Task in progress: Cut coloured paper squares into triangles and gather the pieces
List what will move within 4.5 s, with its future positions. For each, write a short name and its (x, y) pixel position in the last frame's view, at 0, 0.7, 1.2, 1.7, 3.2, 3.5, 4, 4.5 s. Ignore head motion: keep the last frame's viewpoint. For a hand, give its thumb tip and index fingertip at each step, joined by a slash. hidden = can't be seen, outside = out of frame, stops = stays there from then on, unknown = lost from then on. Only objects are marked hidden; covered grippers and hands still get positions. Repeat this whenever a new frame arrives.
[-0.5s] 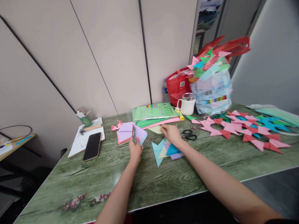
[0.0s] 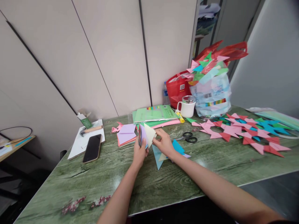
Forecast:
stack of multicoloured paper triangles: (142, 135) (142, 139) (140, 138) (140, 138) (150, 139) (151, 141) (139, 138) (139, 138)
pale yellow paper triangle: (149, 134) (148, 138) (143, 138) (144, 138) hidden hidden hidden hidden
bright blue paper triangle: (178, 147) (178, 147) (166, 151) (164, 153) (158, 139) (154, 141) (144, 138) (144, 138)
purple paper triangle: (185, 156) (185, 156) (185, 156) (185, 156) (185, 156) (185, 156) (185, 156) (175, 153)
left hand: (146, 138)/(145, 135) (146, 139)/(146, 139) (143, 140)/(143, 139) (143, 140)/(140, 137) (154, 141)/(153, 136) (159, 145)/(153, 136) (143, 139)/(141, 136) (142, 139)/(139, 135)
right hand: (153, 138)/(150, 135) (155, 142)/(151, 134) (168, 148)/(165, 137) (161, 153)/(159, 141) (157, 136)/(154, 130) (154, 136)/(151, 131) (161, 146)/(158, 137) (163, 150)/(158, 137)

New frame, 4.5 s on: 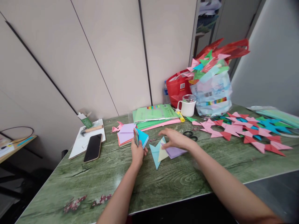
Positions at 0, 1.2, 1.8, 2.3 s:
stack of multicoloured paper triangles: (139, 137) (147, 137) (140, 137) hidden
purple paper triangle: (175, 152) (152, 138) (145, 139) hidden
pale yellow paper triangle: (163, 154) (163, 154) (164, 151) (157, 141)
left hand: (142, 138)/(139, 134) (153, 140)/(151, 135) (144, 138)/(143, 137) unknown
right hand: (164, 149)/(158, 137) (151, 142)/(147, 134) (163, 146)/(166, 143) (155, 142)/(156, 141)

